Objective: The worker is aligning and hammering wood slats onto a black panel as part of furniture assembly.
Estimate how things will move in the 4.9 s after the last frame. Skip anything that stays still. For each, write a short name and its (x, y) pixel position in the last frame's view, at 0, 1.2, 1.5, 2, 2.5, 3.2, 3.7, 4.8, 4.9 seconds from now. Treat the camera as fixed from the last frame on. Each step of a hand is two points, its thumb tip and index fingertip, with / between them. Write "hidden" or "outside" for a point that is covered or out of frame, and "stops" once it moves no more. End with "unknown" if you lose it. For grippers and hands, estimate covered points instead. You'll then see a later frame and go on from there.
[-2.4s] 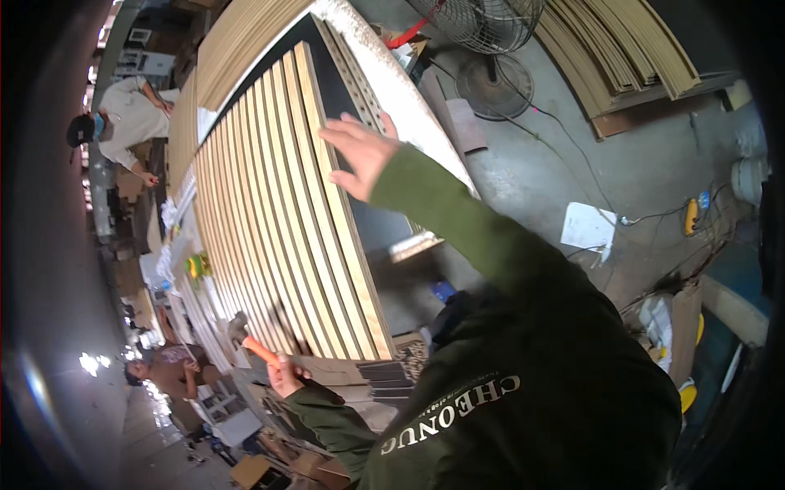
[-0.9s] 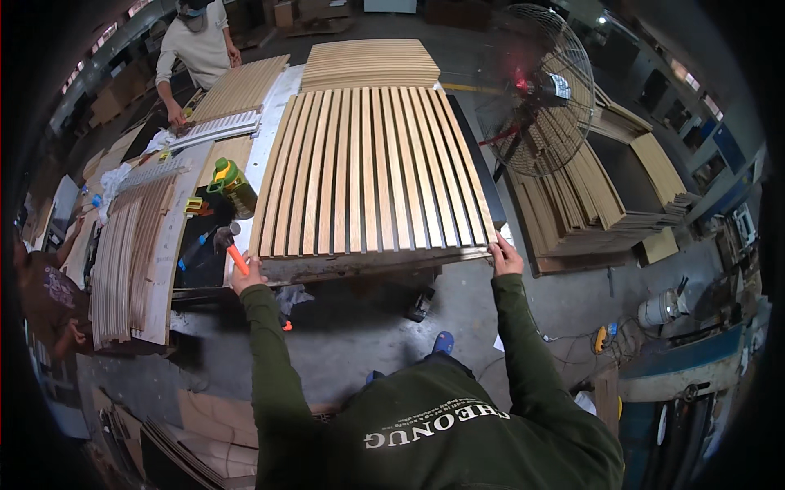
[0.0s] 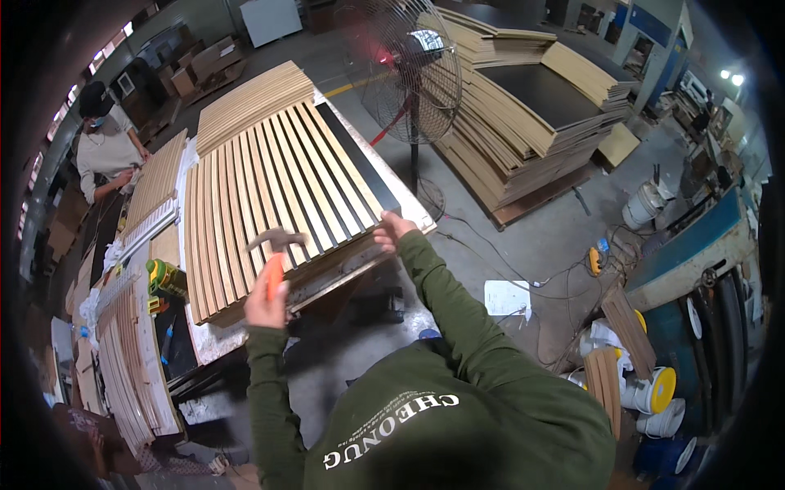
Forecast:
claw hammer with orange handle: (275, 267) (337, 218) (339, 226) (328, 394) (282, 430) (188, 329) (185, 335) (188, 358) (188, 358)
black panel with wood slats: (276, 190) (266, 203) (256, 211) (248, 205) (248, 205) (248, 209) (241, 204) (272, 206) (277, 210)
green water bottle with yellow latch: (167, 281) (167, 281) (167, 281) (167, 281) (167, 281) (167, 281) (167, 281) (151, 285) (151, 285)
left hand: (278, 286)/(267, 265) (342, 234)/(341, 203) (342, 241)/(335, 216) (331, 403)/(313, 391) (276, 442)/(259, 433) (174, 348)/(165, 329) (173, 345)/(164, 330) (165, 288)/(151, 283) (167, 293)/(148, 294)
right hand: (383, 213)/(378, 225) (377, 222)/(366, 236) (375, 222)/(364, 235) (285, 223)/(287, 208) (203, 258)/(201, 233) (196, 282)/(185, 263) (196, 281)/(185, 259) (254, 312)/(266, 313) (262, 317)/(273, 319)

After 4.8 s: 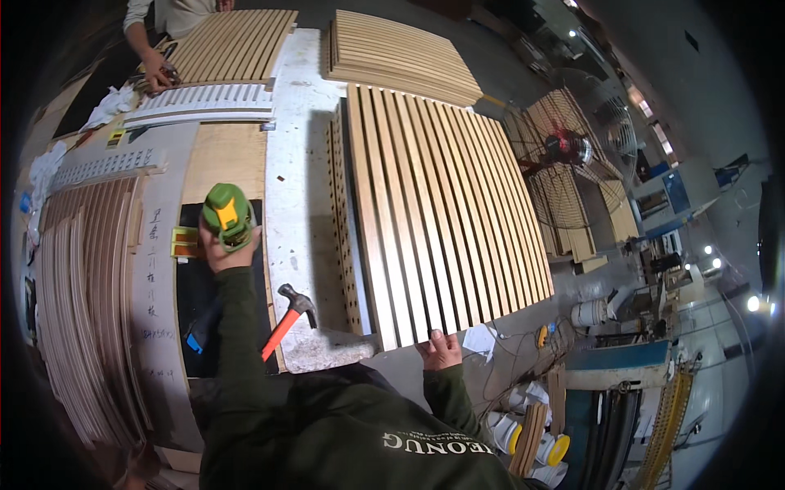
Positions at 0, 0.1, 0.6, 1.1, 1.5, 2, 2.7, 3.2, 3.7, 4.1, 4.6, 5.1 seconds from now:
black panel with wood slats: (442, 208) (443, 215) (458, 242) (463, 233) (439, 221) (442, 215) (445, 205) (446, 209) (467, 211) (492, 207) stops
left hand: (245, 229)/(218, 207) (248, 241)/(203, 223) (318, 237)/(305, 218) (323, 300)/(318, 291) (298, 316)/(292, 302) (289, 288)/(269, 280) (279, 261)/(257, 256) (293, 284)/(276, 280) (401, 277)/(383, 267) (476, 275)/(465, 256) stops
right hand: (436, 332)/(440, 333) (443, 340)/(448, 342) (538, 357)/(544, 344) (549, 302)/(553, 289) (535, 254)/(532, 243) (541, 271)/(533, 263) (542, 278)/(537, 268) (542, 278)/(534, 269) (538, 281)/(536, 272) (542, 282)/(541, 269) (543, 284)/(541, 270) (539, 288)/(540, 273)

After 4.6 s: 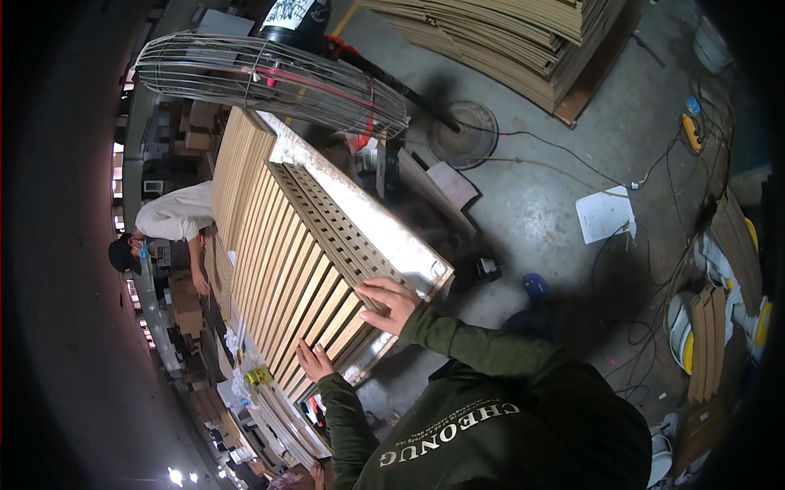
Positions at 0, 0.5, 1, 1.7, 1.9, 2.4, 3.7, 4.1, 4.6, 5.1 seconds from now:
claw hammer with orange handle: (312, 412) (312, 412) (312, 412) (312, 412) (312, 412) (312, 412) (311, 395) (312, 394) (317, 394) (299, 371)
black panel with wood slats: (288, 279) (291, 276) (291, 278) (293, 277) (290, 285) (308, 274) stops
left hand: (317, 347)/(300, 339) (317, 346)/(300, 339) (317, 347)/(301, 340) (319, 348)/(303, 341) (321, 347)/(303, 341) (308, 385)/(297, 385) (320, 398)/(318, 397) (318, 398)/(320, 398) (323, 400)/(318, 401) (293, 396)/(294, 398)
right hand: (367, 315)/(364, 289) (375, 318)/(367, 293) (377, 318)/(369, 295) (379, 319)/(371, 295) (378, 319)/(371, 295) (417, 267)/(413, 259) (313, 311)/(281, 287) (309, 320)/(281, 288) (296, 313)/(279, 290) (306, 225)/(295, 198)

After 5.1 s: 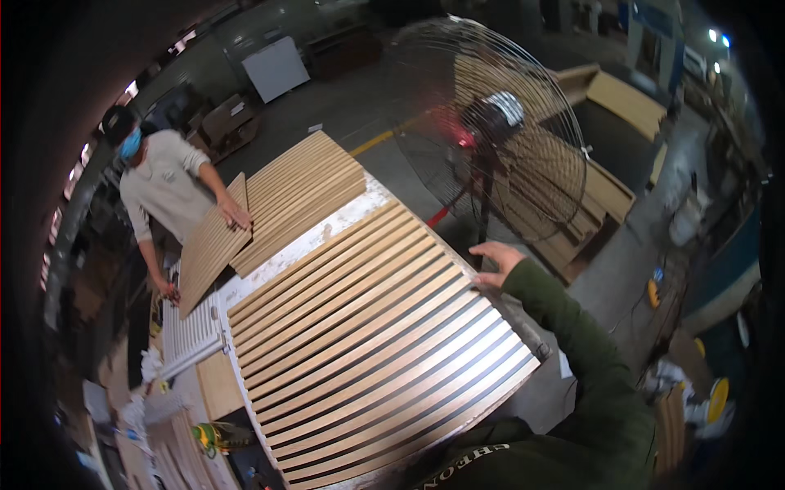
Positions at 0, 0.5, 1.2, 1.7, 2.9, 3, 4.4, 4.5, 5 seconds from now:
claw hammer with orange handle: (304, 452) (320, 400) (298, 405) (301, 404) (307, 402) (307, 404) (221, 370) (195, 353) (217, 332)
black panel with wood slats: (368, 343) (366, 340) (370, 332) (382, 326) (414, 304) (414, 304) (355, 347) (352, 353) (361, 326)
left hand: (271, 480)/(268, 482) (325, 411)/(324, 412) (301, 416)/(305, 420) (305, 416)/(308, 420) (312, 415)/(314, 421) (311, 416)/(314, 422) (234, 380)/(244, 385) (207, 360)/(217, 367) (222, 338)/(225, 335)
right hand: (479, 280)/(476, 251) (445, 295)/(444, 258) (442, 292)/(436, 262) (446, 293)/(439, 262) (445, 319)/(436, 279) (451, 333)/(439, 291) (402, 206)/(404, 203) (403, 207)/(405, 201) (416, 199)/(414, 195)

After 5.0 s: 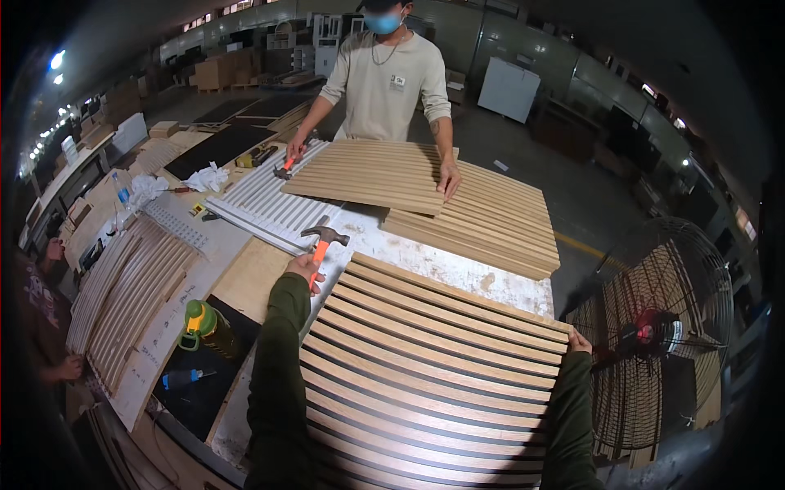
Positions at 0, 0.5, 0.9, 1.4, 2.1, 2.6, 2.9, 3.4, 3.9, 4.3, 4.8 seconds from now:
claw hammer with orange handle: (319, 252) (319, 261) (316, 259) (318, 259) (348, 308) (348, 308) (348, 308) (324, 258) (308, 246) (313, 255) (307, 267)
black panel with wood slats: (429, 374) (424, 374) (425, 375) (424, 376) (437, 375) (434, 375) (420, 386) stops
left hand: (317, 261)/(320, 259) (314, 267)/(316, 262) (314, 265)/(316, 264) (314, 266)/(319, 266) (360, 265)/(351, 255) (354, 275)/(346, 258) (357, 295)/(358, 281) (322, 273)/(318, 261) (311, 256)/(312, 244) (313, 262)/(317, 250) (305, 274)/(310, 264)
right hand: (571, 332)/(570, 326) (570, 335)/(569, 329) (571, 335)/(570, 330) (571, 337)/(570, 332) (571, 337)/(570, 331) (571, 337)/(570, 333) (567, 335)/(566, 333) (567, 339)/(567, 336) (566, 336)/(566, 332) (568, 339)/(566, 335) (564, 342)/(561, 340)

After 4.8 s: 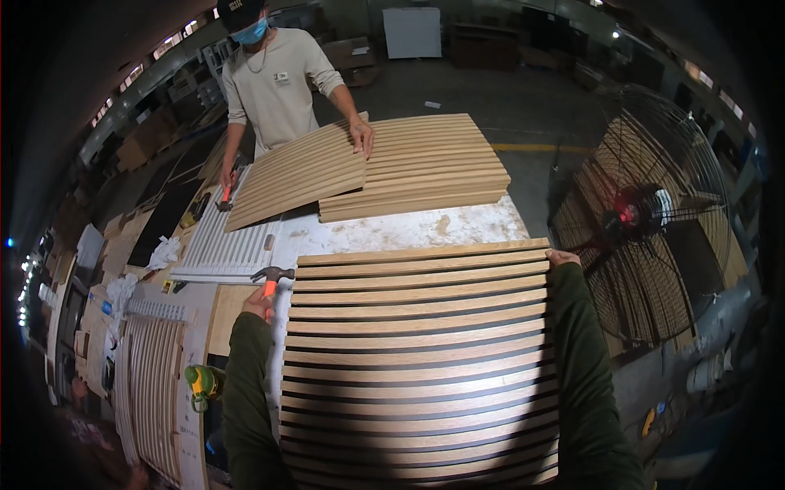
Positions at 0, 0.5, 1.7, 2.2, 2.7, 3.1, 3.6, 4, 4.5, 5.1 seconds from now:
claw hammer with orange handle: (269, 289) (234, 295) (325, 391) (333, 392) (195, 337) (240, 303) (256, 293) (265, 294) (268, 294) (260, 306)
black panel with wood slats: (417, 353) (423, 345) (484, 364) (443, 351) (380, 372) (419, 356) (426, 352) (427, 353) (426, 351) (451, 344)
left hand: (269, 297)/(270, 285) (240, 304)/(233, 285) (343, 404)/(331, 393) (347, 402)/(337, 389) (196, 342)/(191, 332) (250, 306)/(247, 298) (262, 297)/(259, 289) (268, 301)/(266, 289) (269, 303)/(268, 290) (268, 316)/(262, 296)
right hand: (548, 252)/(545, 251) (537, 249)/(533, 250) (526, 313)/(530, 284) (524, 272)/(529, 259) (506, 269)/(505, 252) (540, 275)/(543, 260) (550, 276)/(549, 261) (551, 276)/(550, 260) (550, 274)/(549, 260) (545, 284)/(543, 266)

